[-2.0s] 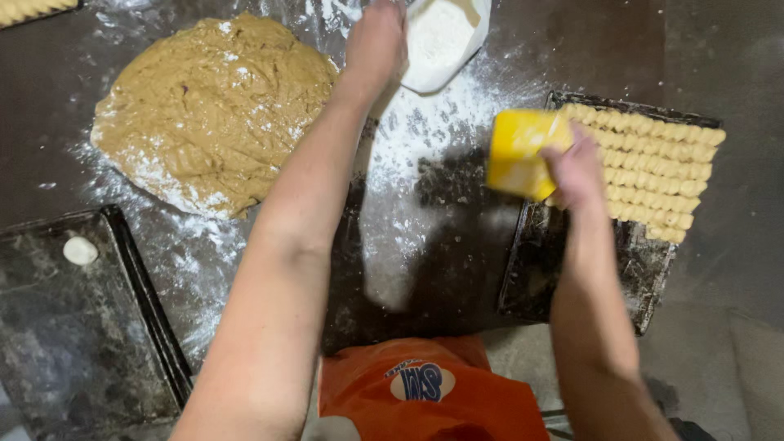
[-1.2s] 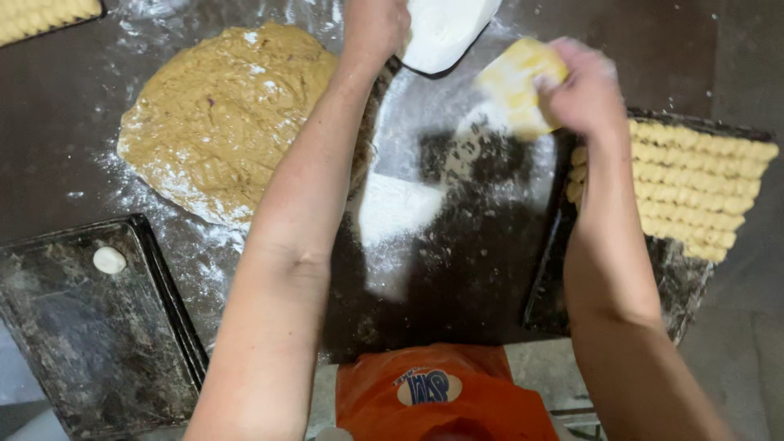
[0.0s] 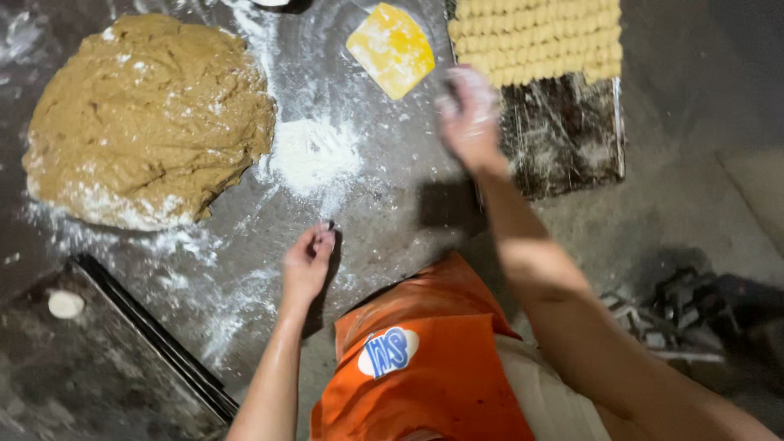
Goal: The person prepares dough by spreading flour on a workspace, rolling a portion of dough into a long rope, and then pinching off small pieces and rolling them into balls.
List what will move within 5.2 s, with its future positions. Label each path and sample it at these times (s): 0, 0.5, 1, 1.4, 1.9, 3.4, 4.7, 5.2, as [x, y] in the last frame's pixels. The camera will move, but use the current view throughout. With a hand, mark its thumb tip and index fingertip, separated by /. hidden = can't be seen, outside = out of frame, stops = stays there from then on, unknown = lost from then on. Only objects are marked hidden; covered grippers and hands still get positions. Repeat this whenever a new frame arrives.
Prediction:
yellow plastic dough scraper: [391, 50] [391, 50] [334, 69] [255, 100] outside outside outside hidden
long portion of brown dough: hidden hidden hidden hidden [100, 233] [95, 271] [214, 229] [223, 253]
left hand: [328, 239]/[325, 226] [328, 258]/[319, 244] [233, 285]/[230, 280] [48, 212]/outside [42, 221]/outside [142, 274]/[56, 268] [249, 260]/[187, 205] [281, 284]/[251, 246]
right hand: [440, 95]/[443, 71] [352, 81]/[364, 30] [330, 76]/[335, 33] [244, 126]/[231, 95] outside [89, 253]/[73, 248] [287, 93]/[279, 73] [213, 111]/[198, 73]

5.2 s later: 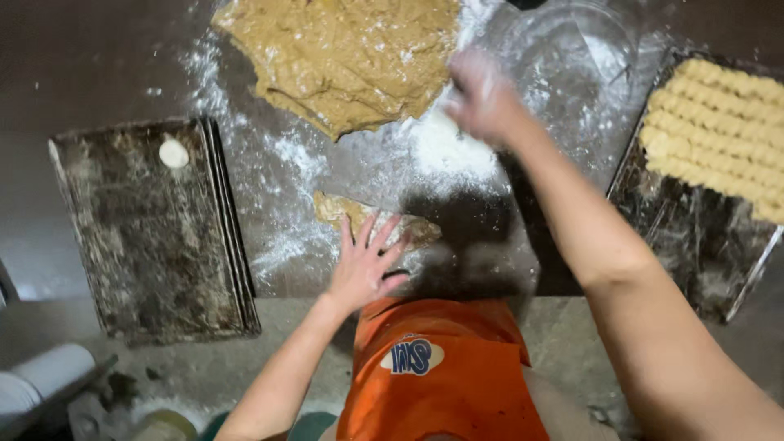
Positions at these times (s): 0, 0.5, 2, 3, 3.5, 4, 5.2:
long portion of brown dough: [375, 222] [335, 268] [326, 217] [351, 206] [364, 210] [308, 223] [308, 232]
left hand: [405, 276]/[405, 231] [363, 316]/[355, 276] [324, 245]/[308, 208] [362, 211]/[343, 162] [377, 233]/[386, 186] [363, 259]/[349, 216] [301, 236]/[313, 211]
right hand: [447, 103]/[456, 67] [561, 135]/[550, 122] [384, 229]/[408, 195] [372, 213]/[372, 163] [440, 110]/[449, 70] outside [369, 234]/[349, 204]

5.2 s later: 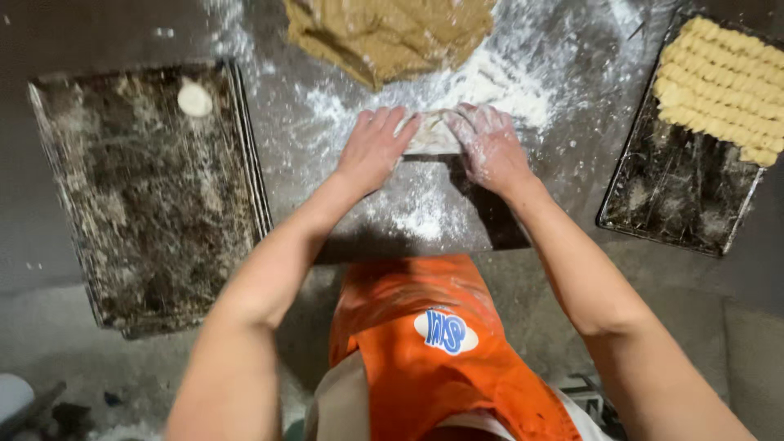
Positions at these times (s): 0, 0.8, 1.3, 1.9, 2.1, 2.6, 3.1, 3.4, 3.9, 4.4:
long portion of brown dough: [431, 134] [424, 164] [414, 160] [403, 143] [397, 135] [400, 150] [415, 188] [415, 169] [378, 151] [378, 151]
left hand: [399, 151]/[418, 121] [401, 168]/[413, 146] [393, 162]/[407, 133] [378, 123]/[367, 82] [362, 111]/[362, 65] [373, 138]/[366, 97] [377, 189]/[376, 172] [393, 180]/[410, 149] [643, 255]/[654, 231] [566, 199]/[573, 182]
right hand: [466, 157]/[453, 119] [445, 178]/[438, 144] [427, 173]/[425, 138] [430, 131]/[449, 88] [432, 113]/[437, 70] [412, 132]/[423, 87] [482, 197]/[480, 168] [507, 199]/[514, 167] [757, 227]/[772, 223] [653, 144]/[690, 102]

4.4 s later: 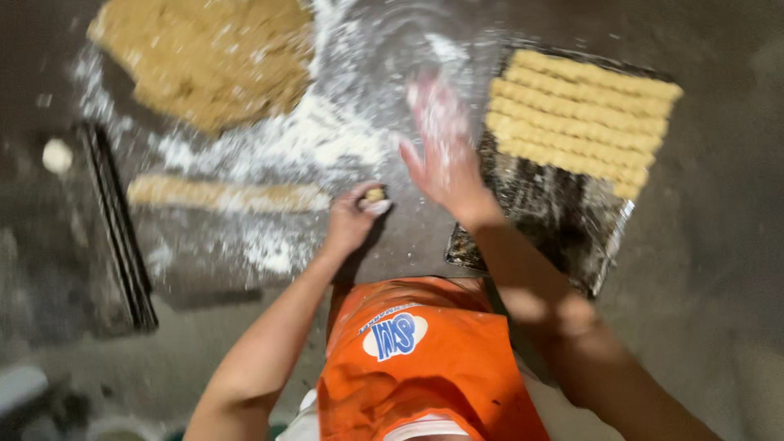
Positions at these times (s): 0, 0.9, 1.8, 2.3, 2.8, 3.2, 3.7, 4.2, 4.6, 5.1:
small pale yellow dough piece: [374, 195] hidden [340, 195] [310, 203] [242, 243] [260, 230] [264, 208] [241, 236] [231, 235] [223, 235]
left hand: [377, 205]/[381, 187] [305, 240]/[305, 223] [328, 187]/[331, 177] [318, 205]/[312, 199] [266, 245]/[257, 233] [275, 241]/[271, 226] [269, 220]/[268, 200] [263, 242]/[259, 208] [275, 214]/[270, 204] [241, 241]/[229, 223]
right hand: [403, 146]/[419, 97] [317, 165]/[328, 121] [348, 142]/[343, 130] [314, 185]/[310, 166] [264, 173]/[260, 161] [275, 186]/[271, 168] [274, 222]/[274, 200] [235, 247]/[206, 230] [208, 262]/[181, 224] [247, 159]/[248, 151]

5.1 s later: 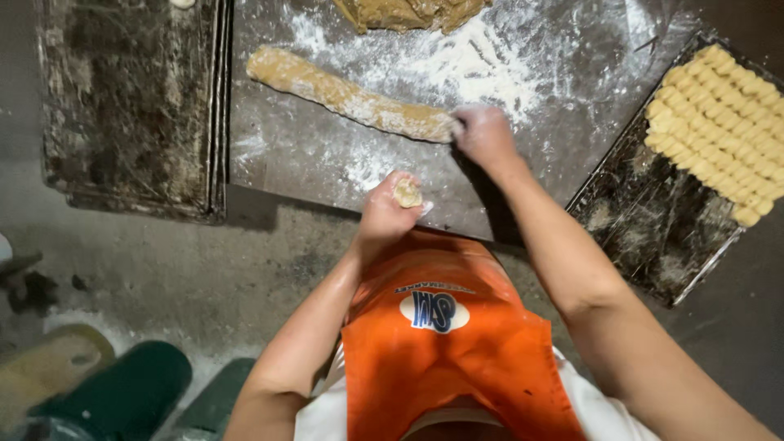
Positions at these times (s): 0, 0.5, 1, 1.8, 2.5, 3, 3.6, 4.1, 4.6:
small pale yellow dough piece: [407, 192] [545, 164] [550, 181] [444, 169] [376, 116] [288, 47] [257, 60] stops
left hand: [426, 205]/[416, 182] [557, 175]/[557, 161] [574, 185]/[565, 183] [435, 176]/[439, 164] [483, 212]/[486, 205] [270, 211]/[261, 195] [419, 230]/[419, 210] [631, 279]/[632, 262] [578, 231]/[581, 201]
right hand: [456, 123]/[457, 116] [566, 193]/[566, 154] [661, 187]/[655, 159] [451, 185]/[444, 176] [395, 148]/[395, 139] [284, 63]/[277, 52] [466, 238]/[454, 226] [727, 246]/[735, 242] [622, 209]/[620, 201]

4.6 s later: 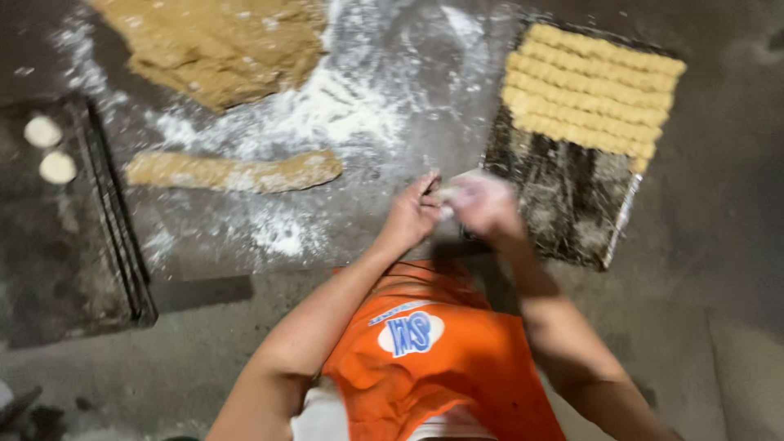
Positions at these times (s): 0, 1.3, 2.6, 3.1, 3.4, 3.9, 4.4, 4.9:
small pale yellow dough piece: [446, 194] hidden hidden [338, 115] [345, 146] [290, 209] [294, 201] [288, 196]
left hand: [439, 214]/[436, 183] [323, 228]/[324, 213] [337, 203]/[331, 192] [328, 159]/[324, 147] [346, 152]/[333, 132] [285, 211]/[285, 198] [295, 211]/[293, 193] [302, 212]/[293, 169]
right hand: [470, 184]/[469, 175] [340, 154]/[348, 115] [366, 80]/[362, 74] [344, 111]/[348, 100] [346, 139]/[340, 119] [309, 130]/[307, 116] [348, 134]/[346, 121] [283, 199]/[277, 181]

